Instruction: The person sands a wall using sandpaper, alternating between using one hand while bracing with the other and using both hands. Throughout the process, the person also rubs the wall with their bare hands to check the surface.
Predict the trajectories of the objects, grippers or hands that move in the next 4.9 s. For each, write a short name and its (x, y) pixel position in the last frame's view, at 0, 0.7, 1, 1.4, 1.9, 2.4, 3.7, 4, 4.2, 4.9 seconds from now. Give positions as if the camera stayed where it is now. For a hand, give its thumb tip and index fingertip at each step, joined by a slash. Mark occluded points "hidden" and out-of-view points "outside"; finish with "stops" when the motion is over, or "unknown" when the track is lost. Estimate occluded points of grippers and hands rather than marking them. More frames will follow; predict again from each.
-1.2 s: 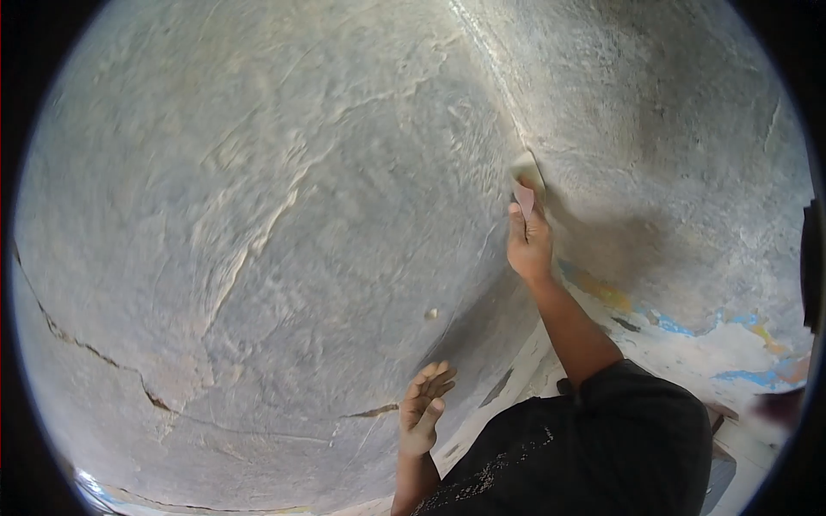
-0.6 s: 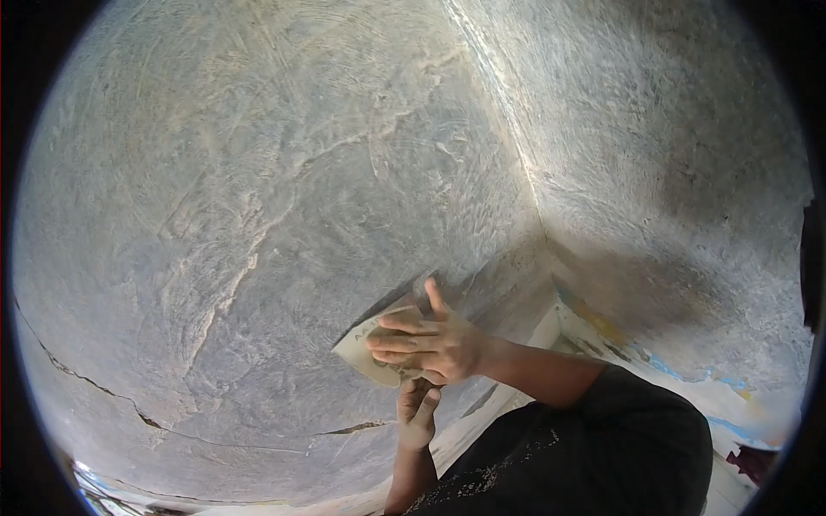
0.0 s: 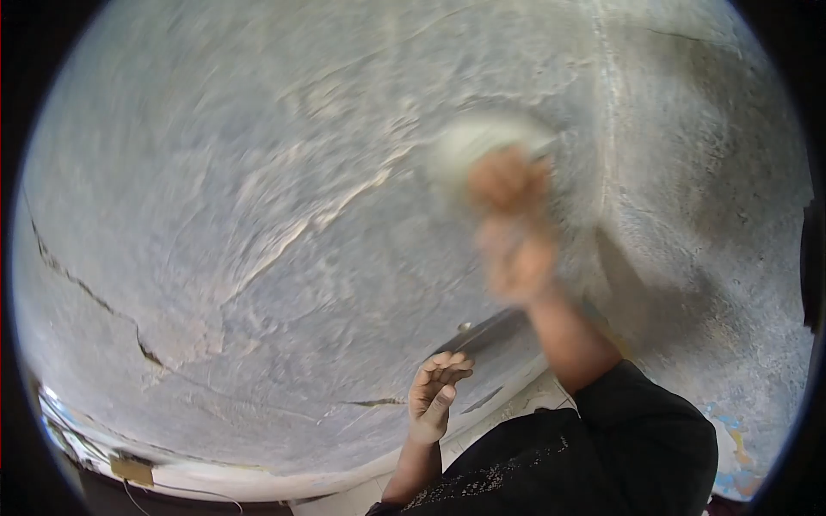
folded sheet of sandpaper: (490, 161) (207, 334) (199, 375) (239, 426) (303, 383) (393, 334) (541, 239) (476, 326) (578, 230) (465, 316)
left hand: (451, 389)/(447, 354) (302, 474)/(293, 433) (291, 485)/(283, 448) (280, 487)/(272, 452) (298, 485)/(298, 453) (337, 470)/(342, 435) (477, 403)/(472, 364) (471, 405)/(464, 370) (449, 412)/(440, 375) (344, 460)/(346, 429)
right hand: (475, 239)/(465, 192) (251, 380)/(220, 352) (238, 405)/(200, 384) (258, 437)/(232, 423) (316, 407)/(298, 382) (386, 379)/(390, 336) (538, 277)/(531, 250) (500, 336)/(483, 321) (555, 267)/(563, 236) (430, 358)/(423, 337)

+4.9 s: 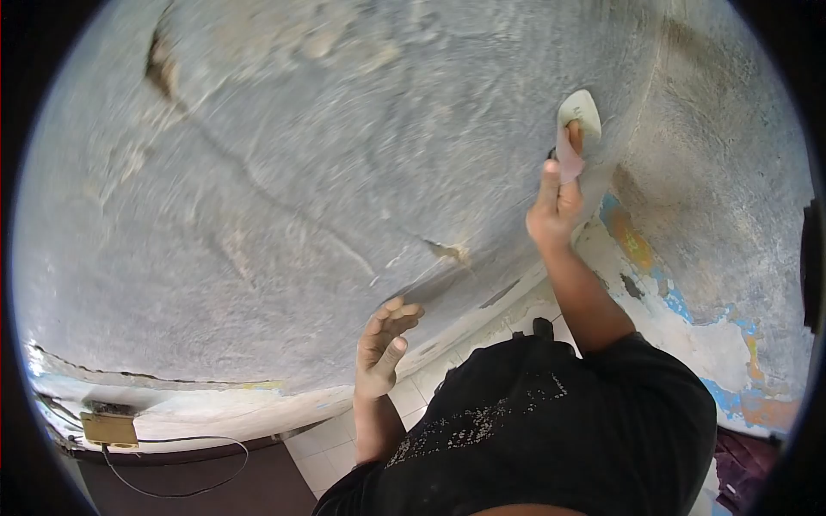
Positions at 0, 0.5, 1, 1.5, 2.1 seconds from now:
folded sheet of sandpaper: (577, 126) (374, 304) (515, 196) (459, 250) (585, 138)
left hand: (404, 341)/(399, 299) (372, 378)/(364, 329) (374, 392)/(369, 345) (430, 367)/(433, 322) (512, 294)/(507, 253)
right hand: (527, 181)/(527, 150) (415, 300)/(399, 274) (475, 247)/(464, 219) (484, 264)/(480, 229) (579, 170)/(583, 139)

